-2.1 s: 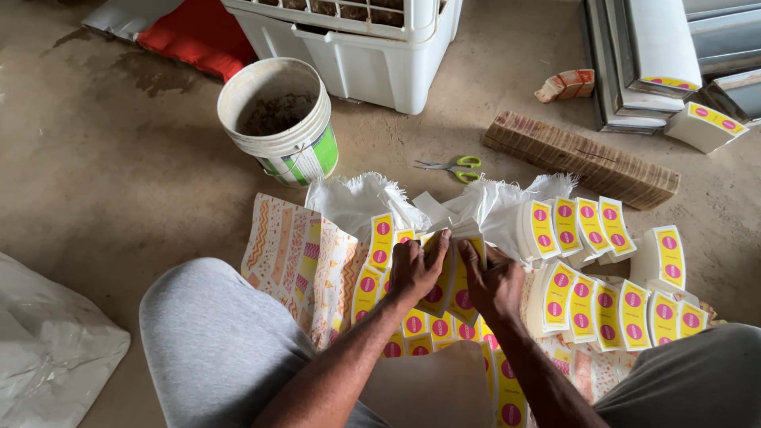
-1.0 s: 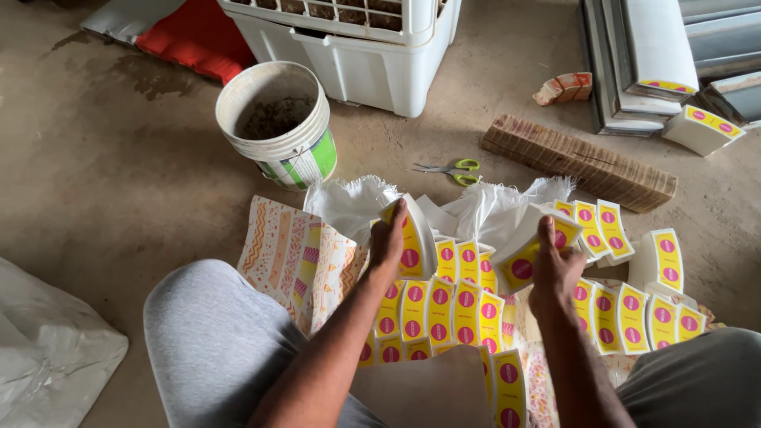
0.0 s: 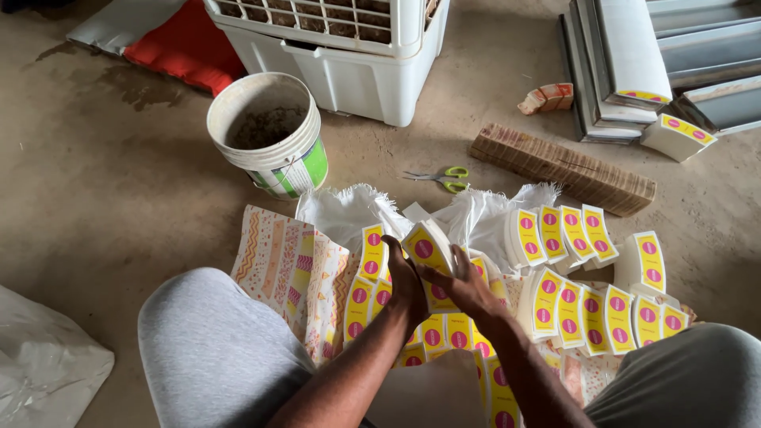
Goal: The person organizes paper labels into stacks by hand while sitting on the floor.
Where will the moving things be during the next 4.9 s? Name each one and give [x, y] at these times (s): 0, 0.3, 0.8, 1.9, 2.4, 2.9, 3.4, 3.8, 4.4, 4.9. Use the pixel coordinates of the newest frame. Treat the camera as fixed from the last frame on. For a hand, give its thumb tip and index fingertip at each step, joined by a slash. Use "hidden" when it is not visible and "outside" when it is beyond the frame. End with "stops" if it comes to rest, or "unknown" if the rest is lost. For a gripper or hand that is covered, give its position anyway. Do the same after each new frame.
stack of yellow and pink labels: [433, 264] [439, 253] [473, 252] [711, 242] [666, 263] [681, 282] stops
thick stack of yellow and pink labels: [372, 252] [372, 252] [372, 252] [372, 252] [372, 252] [372, 252] [372, 252] [391, 258] [386, 260] [384, 251]
left hand: [383, 239]/[432, 236] [395, 222]/[452, 236] [463, 229]/[461, 229] [445, 270]/[423, 236] [446, 267]/[424, 237] [449, 268]/[425, 236] [395, 266]/[386, 264] [396, 361]/[401, 326] [401, 358]/[397, 322] [401, 357]/[408, 325]
right hand: [422, 269]/[451, 247] [432, 262]/[443, 243] [479, 262]/[478, 250] [707, 234]/[693, 242] [668, 257]/[652, 269] [643, 224]/[635, 227] [409, 241]/[421, 253] [381, 238]/[396, 237] [378, 230]/[397, 246] [384, 257]/[391, 247]

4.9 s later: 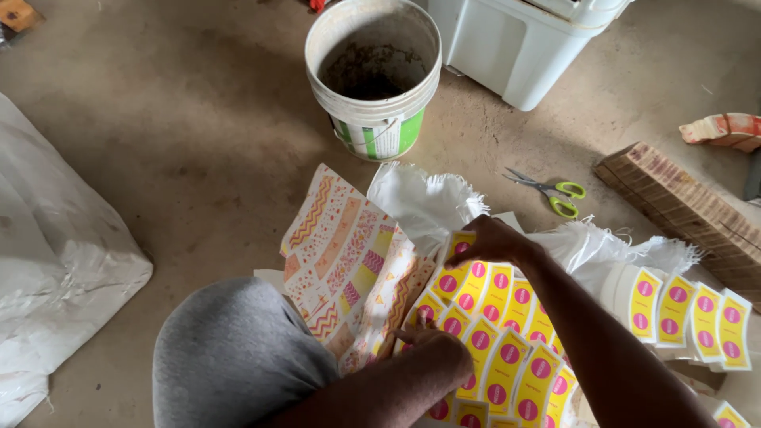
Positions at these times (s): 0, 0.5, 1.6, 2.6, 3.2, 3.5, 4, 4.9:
thick stack of yellow and pink labels: [454, 264] [452, 268] [474, 232] [609, 220] outside outside outside [502, 392]
left hand: [436, 387]/[450, 347] [446, 376]/[449, 340] [384, 362]/[370, 348] [477, 241]/[451, 264] [631, 327]/[608, 304] [688, 417]/[607, 318] [659, 409]/[609, 322] [470, 414]/[488, 315]
right hand: [452, 271]/[462, 257] [436, 287]/[445, 260] [443, 243]/[450, 245] [592, 200]/[589, 198] [758, 325]/outside [746, 341]/[703, 316] [736, 354]/[669, 322] [489, 398]/[498, 340]

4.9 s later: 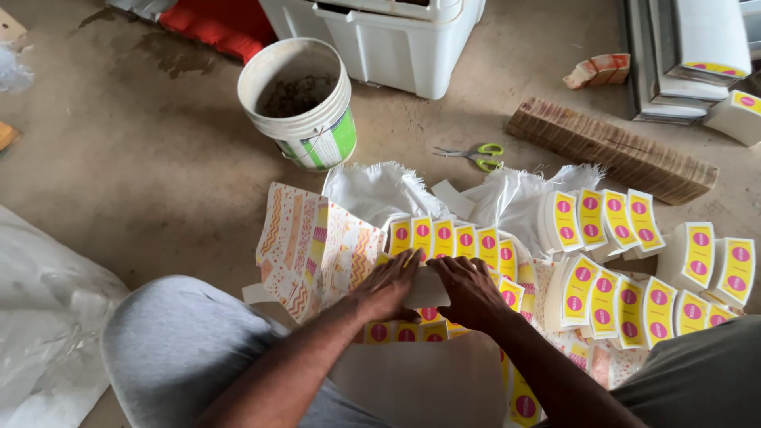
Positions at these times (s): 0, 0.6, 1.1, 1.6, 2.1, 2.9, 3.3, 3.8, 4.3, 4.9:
thick stack of yellow and pink labels: [428, 287] [430, 284] [427, 281] [434, 288] [432, 290] [431, 269] [464, 260] [467, 254] [462, 255] [465, 244]
left hand: [425, 325]/[420, 246] [418, 312]/[406, 255] [423, 310]/[413, 249] [412, 315]/[409, 266] [409, 307]/[419, 256] [436, 306]/[435, 242] [452, 266]/[463, 221] [458, 247]/[463, 234] [449, 224]/[438, 218] [419, 227]/[424, 220]
right hand: [439, 311]/[432, 263] [439, 309]/[451, 251] [442, 315]/[449, 253] [450, 314]/[455, 254] [448, 313]/[450, 266] [435, 310]/[447, 257] [464, 290]/[462, 231] [468, 287]/[460, 228] [470, 290]/[459, 232] [463, 284]/[481, 223]

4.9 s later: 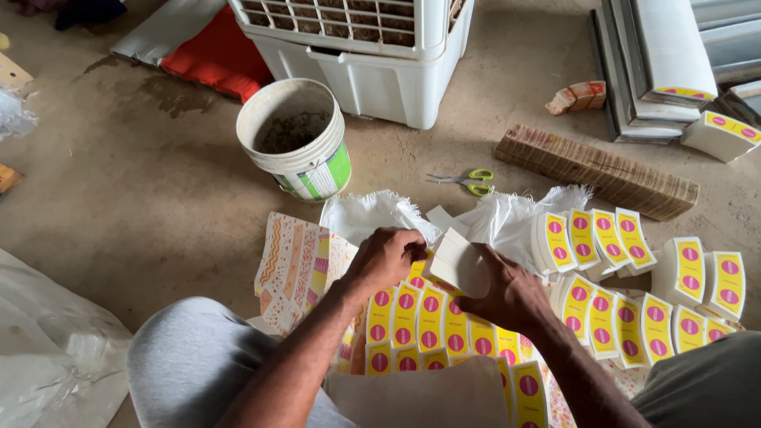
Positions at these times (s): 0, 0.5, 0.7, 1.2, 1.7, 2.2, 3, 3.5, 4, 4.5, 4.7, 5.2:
thick stack of yellow and pink labels: [459, 264] [463, 276] [464, 292] [462, 293] [614, 226] [708, 215] [695, 198] [667, 186] outside [725, 280] hidden hidden
single yellow and pink label with white back: hidden [441, 243] [459, 242] [432, 220] [443, 217] [431, 211] [445, 206] stops
left hand: [414, 249]/[419, 242] [431, 247]/[435, 242] [450, 240]/[448, 240] [417, 192]/[414, 194] [416, 207]/[410, 202] [413, 196]/[411, 195] [444, 191]/[419, 186] [499, 284]/[483, 252] [490, 286]/[476, 259] [496, 281]/[479, 255] [501, 284]/[487, 257] [497, 295]/[484, 263]
right hand: [458, 304]/[474, 243] [458, 299]/[467, 253] [467, 300]/[451, 275] [470, 303]/[464, 307] [601, 225]/[593, 230] [699, 213]/[683, 215] [677, 206]/[671, 209] [660, 198]/[648, 190] outside [730, 282]/[721, 291] unknown

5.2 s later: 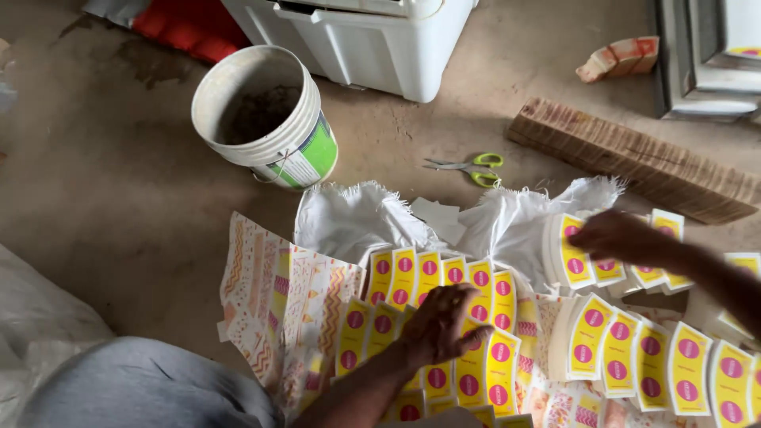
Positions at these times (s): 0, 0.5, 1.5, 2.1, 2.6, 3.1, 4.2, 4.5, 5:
wide bunch of yellow and pink labels: [491, 298] [491, 298] [497, 285] [498, 284] [491, 283] [483, 279] [478, 272] [477, 275] [474, 264]
left hand: [486, 331]/[472, 289] [413, 282]/[398, 287] [417, 280]/[401, 284] [418, 279]/[402, 283] [419, 281]/[404, 286] [420, 283]/[404, 286] [422, 282]/[411, 292] stops
right hand: [592, 257]/[575, 245] [489, 264]/[493, 285] [504, 273]/[523, 283] [508, 263]/[513, 280] [485, 272]/[493, 278] [460, 271]/[483, 272] [460, 257]/[489, 268] [460, 258]/[488, 271] [459, 249]/[489, 259]

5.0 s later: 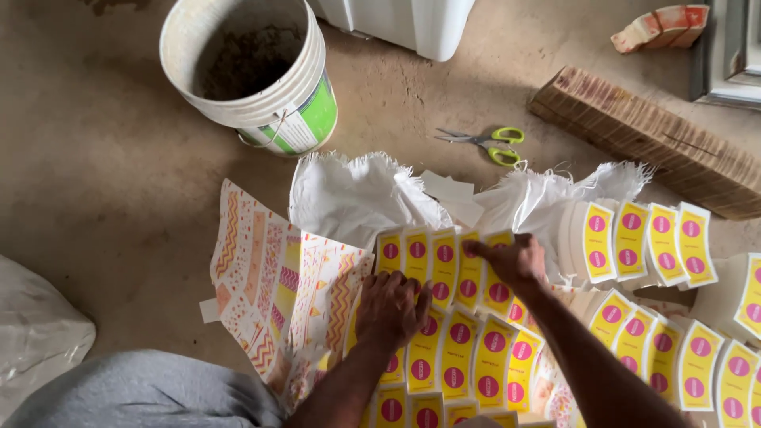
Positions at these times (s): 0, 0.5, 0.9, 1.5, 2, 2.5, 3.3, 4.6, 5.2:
wide bunch of yellow and pink labels: [490, 271] [491, 264] [487, 262] [492, 280] [488, 287] [498, 274] [494, 251] [521, 264] [512, 257]
left hand: [430, 287]/[414, 295] [430, 290]/[413, 298] [428, 286]/[409, 291] [432, 287]/[412, 295] [433, 283]/[414, 278] [433, 282]/[414, 286] [431, 277]/[410, 278] [433, 285]/[414, 288] [436, 284]/[417, 286]
right hand: [469, 248]/[498, 258] [477, 246]/[487, 249] [472, 234]/[469, 239] [465, 284]/[484, 252] [462, 295]/[482, 256] [472, 267]/[484, 256] [469, 252]/[482, 247] [518, 255]/[518, 241] [501, 255]/[508, 252]

